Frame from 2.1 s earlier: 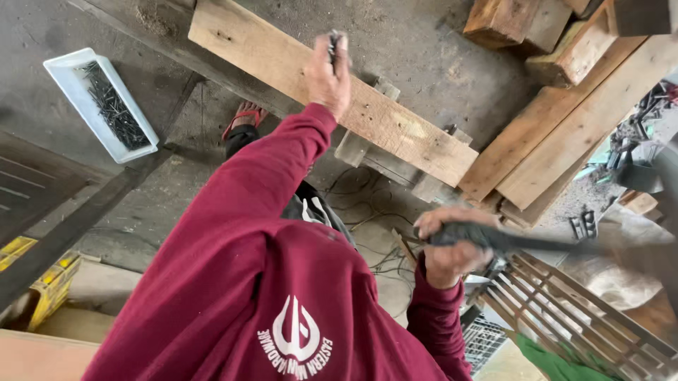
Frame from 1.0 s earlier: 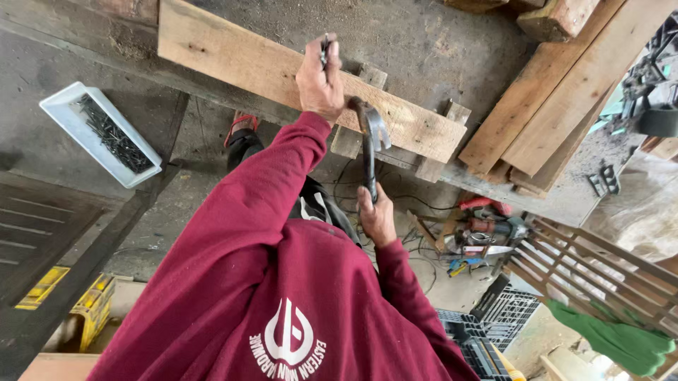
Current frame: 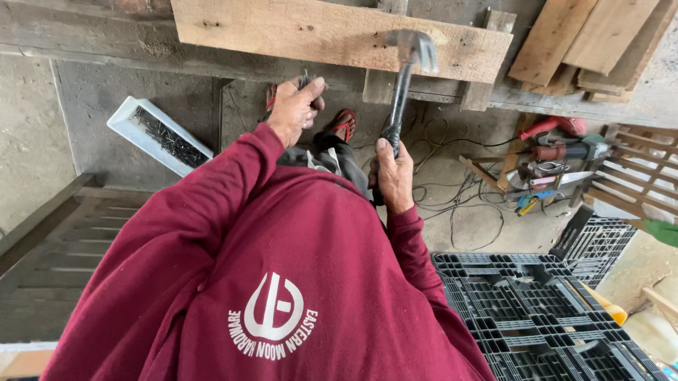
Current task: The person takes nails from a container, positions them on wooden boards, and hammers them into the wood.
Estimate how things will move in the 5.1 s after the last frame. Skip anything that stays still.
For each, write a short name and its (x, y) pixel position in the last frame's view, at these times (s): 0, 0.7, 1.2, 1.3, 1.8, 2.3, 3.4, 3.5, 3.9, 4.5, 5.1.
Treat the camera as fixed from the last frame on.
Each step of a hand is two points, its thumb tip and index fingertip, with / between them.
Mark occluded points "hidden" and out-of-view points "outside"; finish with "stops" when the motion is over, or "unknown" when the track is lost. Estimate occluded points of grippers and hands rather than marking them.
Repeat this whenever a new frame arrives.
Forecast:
claw hammer with black grip: (400, 101) (427, 65) (428, 32) (423, 37) (412, 91) (397, 110) (419, 92) (423, 101) (381, 102) (379, 113) (387, 119)
bunch of dark nails: (307, 85) (319, 67) (319, 69) (319, 67) (301, 100) (320, 71) (376, 2) outside (325, 18) (341, 40) (347, 55)
left hand: (320, 80)/(322, 90) (330, 61)/(336, 72) (330, 62)/(338, 71) (332, 61)/(339, 70) (311, 96)/(320, 88) (333, 69)/(335, 77) (374, 7)/outside outside (342, 13)/(343, 24) (359, 44)/(359, 36) (354, 58)/(360, 47)
right hand: (382, 141)/(380, 151) (424, 84)/(422, 97) (430, 37)/(427, 61) (423, 48)/(421, 74) (405, 144)/(408, 141) (382, 157)/(385, 162) (363, 94)/(373, 93) (368, 107)/(376, 103) (347, 145)/(356, 151) (356, 145)/(360, 153) (365, 159)/(365, 164)

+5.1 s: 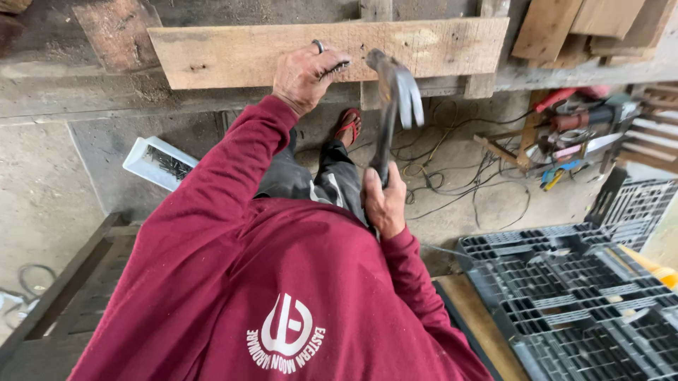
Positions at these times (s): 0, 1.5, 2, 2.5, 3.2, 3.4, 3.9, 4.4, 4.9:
claw hammer with black grip: (388, 125) (531, 167) (567, 248) (593, 242) (382, 123) (388, 112) (370, 17) outside (223, 4)
bunch of dark nails: (337, 68) (330, 8) (332, 5) (334, 6) (336, 1) outside outside (216, 98) (90, 76)
left hand: (344, 69)/(349, 57) (334, 7)/(317, 10) (326, 8)/(307, 24) (325, 10)/(311, 21) (328, 3)/(312, 21) (327, 3)/(315, 20) outside (211, 79)/(238, 91) (133, 74)/(56, 30)
right hand: (371, 169)/(372, 173) (431, 198)/(421, 181) (471, 237)/(446, 214) (493, 239)/(477, 187) (365, 149)/(371, 153) (367, 156)/(368, 162) (382, 70)/(402, 72) outside (254, 40)/outside

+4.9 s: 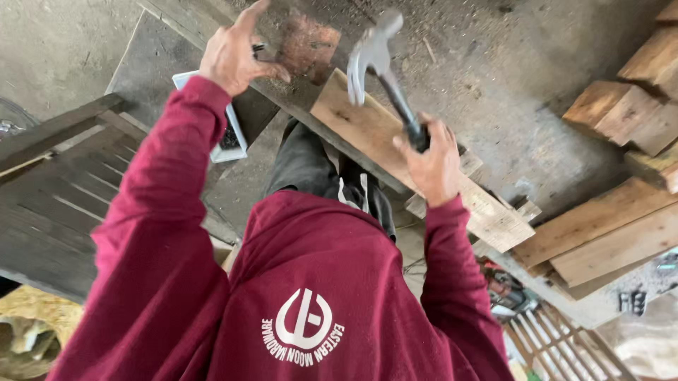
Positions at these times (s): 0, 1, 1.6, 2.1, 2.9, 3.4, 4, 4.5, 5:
claw hammer with black grip: (392, 90) (427, 64) (426, 62) (406, 55) (436, 135) (460, 148) stops
bunch of dark nails: (256, 49) (320, 85) (284, 81) (306, 85) (308, 90) (311, 91) (305, 100) stops
reddish-brown wooden block: (307, 48) (327, 76) (332, 74) (332, 74) (332, 74) (332, 74) (338, 82) (336, 80) (342, 77)
left hand: (290, 76)/outside (321, 120)/(340, 49) (311, 100)/(311, 66) (324, 97)/(317, 98) (320, 100)/(317, 96) stops
right hand: (399, 141)/(426, 121) (396, 107)/(420, 103) (397, 108)/(420, 102) (382, 96)/(404, 85) (423, 188)/(450, 177) (347, 158)/(376, 136) (343, 115)/(358, 101) (344, 116)/(357, 102) (351, 117)/(356, 106)

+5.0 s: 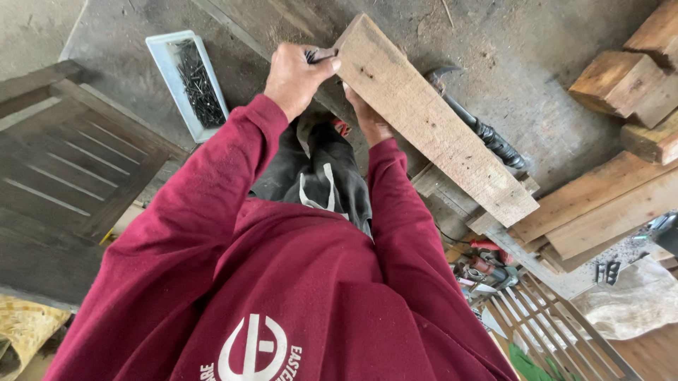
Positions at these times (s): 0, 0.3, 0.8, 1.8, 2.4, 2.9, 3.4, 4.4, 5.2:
claw hammer with black grip: (472, 122) (472, 122) (472, 122) (463, 110) (473, 97) (435, 118) (460, 112) (412, 111) (416, 101)
bunch of dark nails: (318, 55) (317, 58) (323, 68) (291, 36) (325, 109) (330, 43) (331, 44) (366, 42) (365, 41)
reddish-brown wooden block: (350, 37) (346, 35) (341, 18) (342, 38) hidden hidden hidden hidden hidden
left hand: (335, 61)/(331, 57) (333, 58)/(330, 45) (336, 62)/(335, 55) (306, 43)/(311, 41) (327, 94)/(333, 86) (353, 41)/(360, 46) (363, 53)/(356, 40) (368, 44)/(372, 31) (369, 46)/(369, 35)
right hand: (351, 88)/(357, 75) (345, 86)/(365, 60) (336, 72)/(384, 39) (480, 119)/(492, 104) (491, 112)/(501, 108) (420, 156)/(421, 146) (408, 165)/(424, 143) (399, 164)/(410, 157) (410, 157)/(415, 156)

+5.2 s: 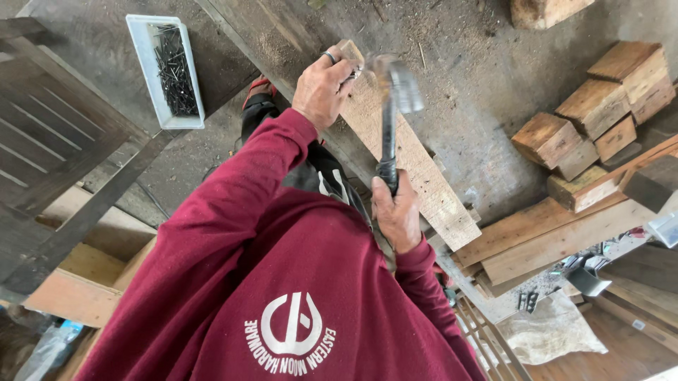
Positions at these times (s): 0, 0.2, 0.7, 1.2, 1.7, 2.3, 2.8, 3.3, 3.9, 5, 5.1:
claw hammer with black grip: (389, 132) (401, 146) (380, 131) (384, 139) (425, 161) (342, 209) (346, 163) (344, 150) (371, 154) (411, 128) (482, 111)
bunch of dark nails: (352, 72) (347, 65) (328, 30) (340, 34) (349, 36) (336, 43) (336, 51) (338, 48) (336, 45) (329, 36) (330, 23)
left hand: (354, 77)/(356, 67) (353, 72)/(355, 59) (326, 14)/(325, 29) (340, 38)/(328, 34) (353, 41)/(336, 43) (358, 43)/(327, 53) (358, 52)/(337, 50) (361, 52)/(332, 56) (333, 17)/(318, 31) (335, 21)/(328, 38) (336, 19)/(327, 34)
right hand: (377, 182)/(382, 181) (375, 191)/(380, 191) (365, 180)/(369, 178) (369, 184)/(376, 188) (397, 204)/(402, 203) (329, 237)/(326, 241) (325, 178)/(318, 175) (326, 168)/(317, 167) (346, 193)/(355, 197) (406, 165)/(406, 175) (451, 171)/(435, 169)

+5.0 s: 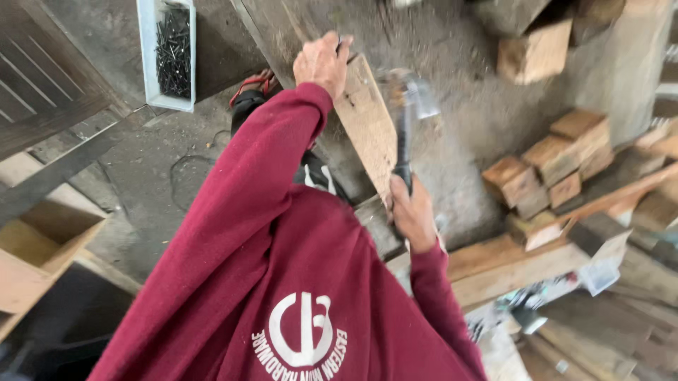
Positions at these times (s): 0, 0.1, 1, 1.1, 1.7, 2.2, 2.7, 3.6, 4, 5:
claw hammer with black grip: (404, 143) (472, 135) (435, 134) (531, 187) (614, 314) (401, 152) (359, 142) (352, 154) (353, 152) (352, 163)
bunch of dark nails: (340, 47) (343, 35) (345, 46) (338, 46) (342, 37) (340, 43) (321, 18) (322, 70) (339, 75) (345, 85)
left hand: (348, 34)/(338, 48) (350, 32)/(338, 44) (348, 33)/(337, 45) (349, 33)/(338, 45) (352, 33)/(338, 46) (348, 37)/(335, 51) (337, 17)/(335, 20) (333, 72)/(325, 67) (353, 82)/(344, 77) (356, 93)/(356, 86)
right hand: (394, 176)/(392, 186) (439, 184)/(422, 182) (416, 171)/(411, 178) (465, 233)/(473, 191) (493, 261)/(492, 214) (370, 179)/(376, 176) (348, 176)/(353, 174) (324, 185)/(319, 189) (329, 179)/(322, 183) (323, 193)/(317, 196)

